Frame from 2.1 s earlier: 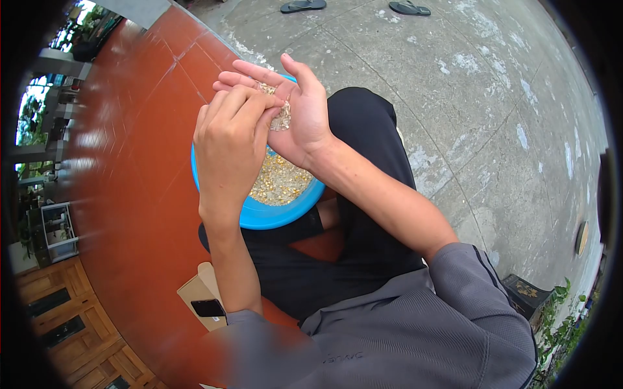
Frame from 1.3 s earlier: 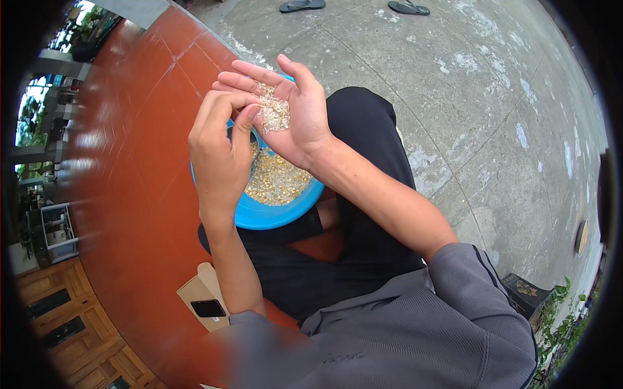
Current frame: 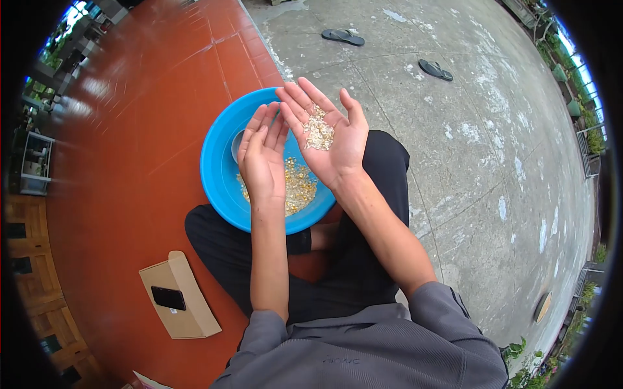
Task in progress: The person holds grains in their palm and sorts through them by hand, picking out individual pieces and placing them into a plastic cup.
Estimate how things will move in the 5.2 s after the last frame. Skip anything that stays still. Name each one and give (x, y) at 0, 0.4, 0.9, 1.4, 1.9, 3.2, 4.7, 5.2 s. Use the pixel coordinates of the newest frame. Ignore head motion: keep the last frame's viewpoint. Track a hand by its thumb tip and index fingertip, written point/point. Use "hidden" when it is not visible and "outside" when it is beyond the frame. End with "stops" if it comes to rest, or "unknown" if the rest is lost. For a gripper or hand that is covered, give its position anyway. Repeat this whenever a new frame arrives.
handful of pale grains: (318, 132) (308, 141) (264, 184) (272, 179) (249, 189) (266, 203) hidden hidden
left hand: (261, 122)/(265, 106) (256, 150)/(261, 126) (227, 169)/(254, 129) (232, 166)/(253, 132) (194, 184)/(223, 136) (226, 186)/(262, 154) unknown
right hand: (343, 90)/(298, 80) (333, 97)/(285, 90) (260, 150)/(224, 146) (251, 185)/(210, 124) (255, 148)/(200, 138) (281, 202)/(271, 195) stops

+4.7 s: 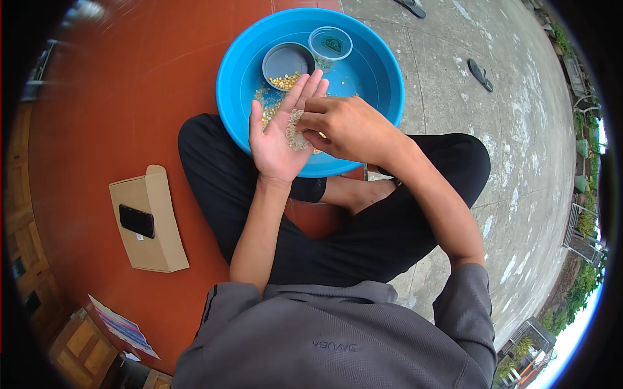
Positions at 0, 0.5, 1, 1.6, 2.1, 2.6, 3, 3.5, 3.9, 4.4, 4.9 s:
right hand: (312, 136)/(308, 128) (312, 137)/(308, 128) (314, 136)/(311, 127) (315, 134)/(310, 127) (311, 123)/(303, 123) (317, 121)/(311, 114) (340, 53)/(335, 49) (322, 63)/(319, 57) (307, 138)/(291, 128) (307, 141)/(295, 134) (310, 140)/(297, 133)

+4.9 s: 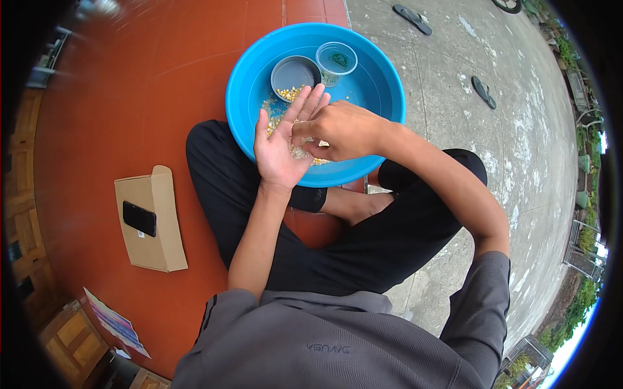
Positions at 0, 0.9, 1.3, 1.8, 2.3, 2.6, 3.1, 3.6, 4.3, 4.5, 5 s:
handful of pale grains: (298, 148) (295, 139) (302, 135) (317, 117) (317, 112) stops
left hand: (258, 107)/(311, 87) (265, 110)/(295, 89) (281, 119)/(299, 108) (275, 106)/(318, 90) (261, 106)/(317, 85) stops
right hand: (313, 150)/(301, 143) (322, 59)/(330, 63) (343, 44)/(339, 42) (331, 81)/(323, 78) (335, 155)/(312, 144) (335, 153)/(323, 150) (333, 150)/(314, 146) (334, 149)/(316, 146) (325, 140)/(299, 129) (302, 168)/(268, 142) (329, 154)/(337, 162)

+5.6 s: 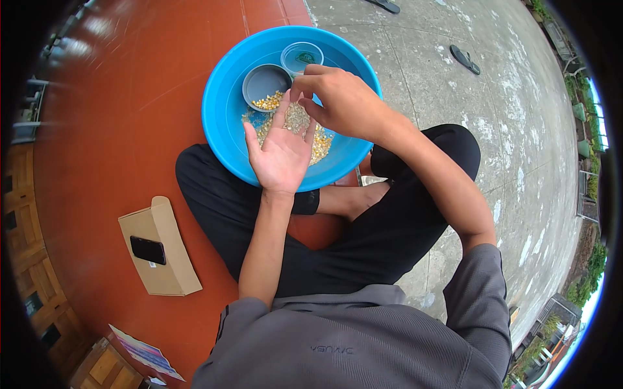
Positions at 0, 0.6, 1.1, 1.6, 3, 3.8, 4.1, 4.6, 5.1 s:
left hand: (240, 120)/(293, 93) (246, 118)/(299, 94) (249, 116)/(302, 95) (255, 116)/(304, 96) stops
right hand: (306, 102)/(301, 98) (304, 114)/(292, 110) (303, 113)/(301, 110) (308, 114)/(308, 112) (311, 51)/(309, 52) (300, 129)/(292, 122) (299, 127)/(294, 122) (294, 104)/(294, 102) (306, 44)/(311, 41)

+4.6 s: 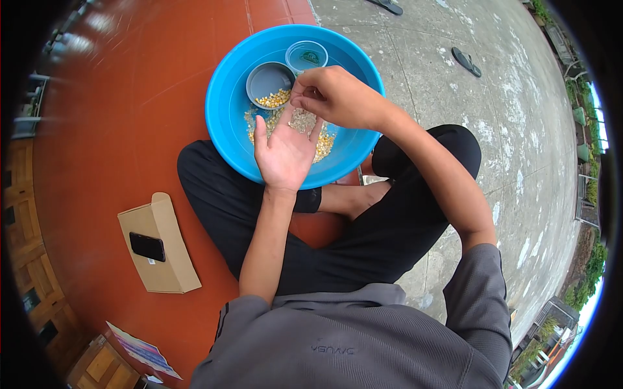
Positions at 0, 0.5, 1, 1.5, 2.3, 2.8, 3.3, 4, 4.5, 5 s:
right hand: (299, 102)/(299, 100) (312, 43)/(316, 40) (308, 95)/(303, 90) (308, 103)/(297, 99) (304, 106)/(291, 97) (304, 105)/(300, 99) (313, 102)/(315, 97) (312, 90)/(313, 84) (316, 42)/(323, 41) (302, 71)/(313, 70)

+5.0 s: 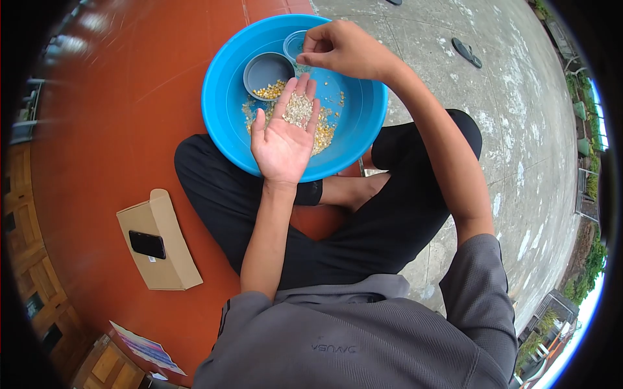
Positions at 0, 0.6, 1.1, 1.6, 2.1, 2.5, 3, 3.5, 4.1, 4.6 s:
right hand: (301, 60)/(312, 59) (314, 98)/(309, 93) (313, 104)/(314, 96) (312, 103)/(316, 97) (311, 105)/(313, 101) (310, 44)/(314, 40) (302, 88)/(299, 85) (302, 106)/(292, 101) (308, 106)/(313, 99) (315, 105)/(315, 97)

